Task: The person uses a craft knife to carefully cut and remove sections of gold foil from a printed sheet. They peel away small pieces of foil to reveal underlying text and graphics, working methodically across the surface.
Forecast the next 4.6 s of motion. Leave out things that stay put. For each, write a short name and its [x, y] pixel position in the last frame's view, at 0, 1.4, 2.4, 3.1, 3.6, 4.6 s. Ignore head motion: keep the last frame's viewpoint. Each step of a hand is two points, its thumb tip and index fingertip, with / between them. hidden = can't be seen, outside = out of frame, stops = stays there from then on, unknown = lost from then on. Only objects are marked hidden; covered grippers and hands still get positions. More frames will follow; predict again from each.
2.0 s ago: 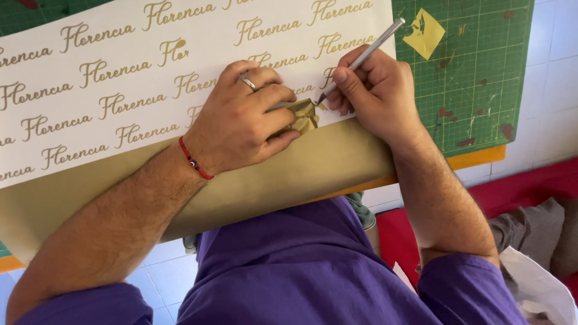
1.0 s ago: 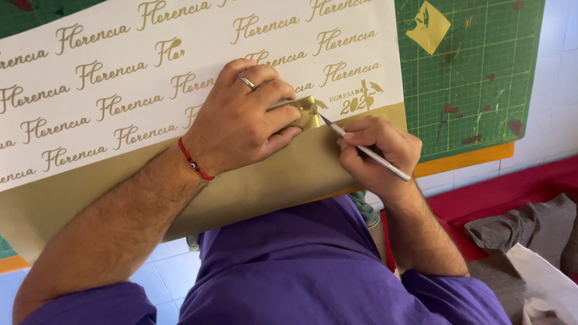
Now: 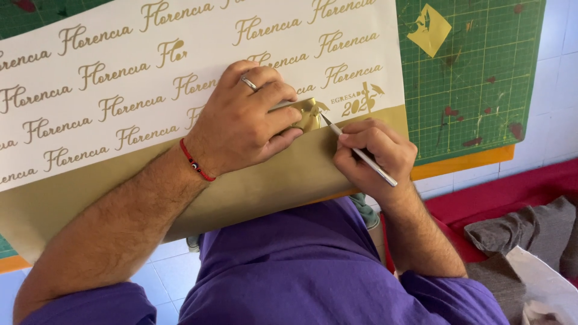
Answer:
left hand: [305, 124]/[288, 118] [290, 125]/[290, 112] [285, 113]/[300, 116] [280, 114]/[297, 120] [278, 114]/[296, 119] [276, 117]/[295, 121]
right hand: [342, 136]/[347, 146] [340, 143]/[357, 149] [340, 139]/[355, 145] [338, 137]/[359, 149] [330, 143]/[349, 153] [334, 144]/[344, 146]

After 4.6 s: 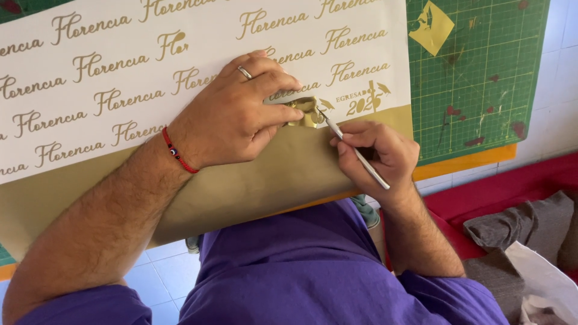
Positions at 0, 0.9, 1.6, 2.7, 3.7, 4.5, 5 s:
silver craft knife: [353, 148] [352, 145] [344, 143] [342, 144] stops

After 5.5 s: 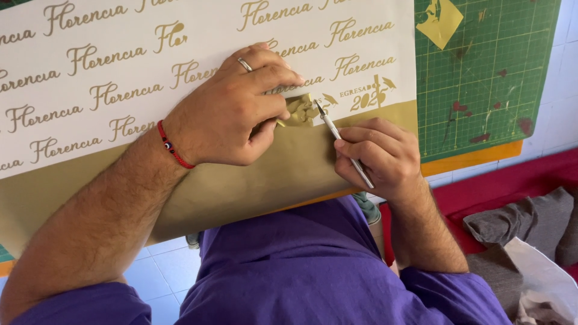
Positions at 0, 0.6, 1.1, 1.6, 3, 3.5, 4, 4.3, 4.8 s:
silver craft knife: [343, 144] [347, 144] [359, 162] [351, 163] [360, 150] [360, 148] [355, 151] [367, 159] [351, 164]
left hand: [269, 113]/[276, 122] [273, 116]/[285, 109] [269, 122]/[303, 127] [272, 125]/[299, 129] [260, 124]/[286, 130] [260, 123]/[287, 129] [260, 121]/[286, 130] [257, 124]/[282, 130] [259, 122]/[275, 131]
right hand: [338, 142]/[343, 150] [341, 143]/[344, 147] [342, 152]/[353, 161] [338, 150]/[350, 163] [343, 144]/[354, 148] [340, 141]/[359, 150] [336, 148]/[353, 154] [348, 154]/[363, 160] [340, 153]/[347, 163]

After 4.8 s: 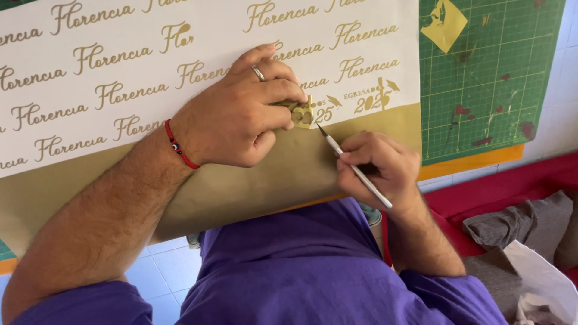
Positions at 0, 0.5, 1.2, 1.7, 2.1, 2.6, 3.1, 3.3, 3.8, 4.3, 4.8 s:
silver craft knife: [354, 165] [356, 157] [351, 157] [349, 151] [344, 150] [345, 150] [344, 152] [345, 151] [341, 149] [333, 156] [332, 155]
left hand: [263, 123]/[279, 132] [264, 122]/[276, 132] [264, 120]/[277, 131] [266, 122]/[278, 131] [265, 124]/[276, 127] [266, 128]/[273, 127] [266, 128]/[275, 127] [266, 127]/[275, 127] [267, 128]/[274, 127] [262, 127]/[270, 127] [258, 127]/[265, 126]
right hand: [344, 155]/[351, 164] [342, 152]/[352, 154] [342, 148]/[349, 154] [341, 138]/[344, 146] [335, 140]/[342, 148] [334, 142]/[342, 149] [334, 142]/[343, 150] [336, 141]/[343, 149] [333, 140]/[340, 148] [326, 140]/[331, 154] [329, 140]/[332, 153]

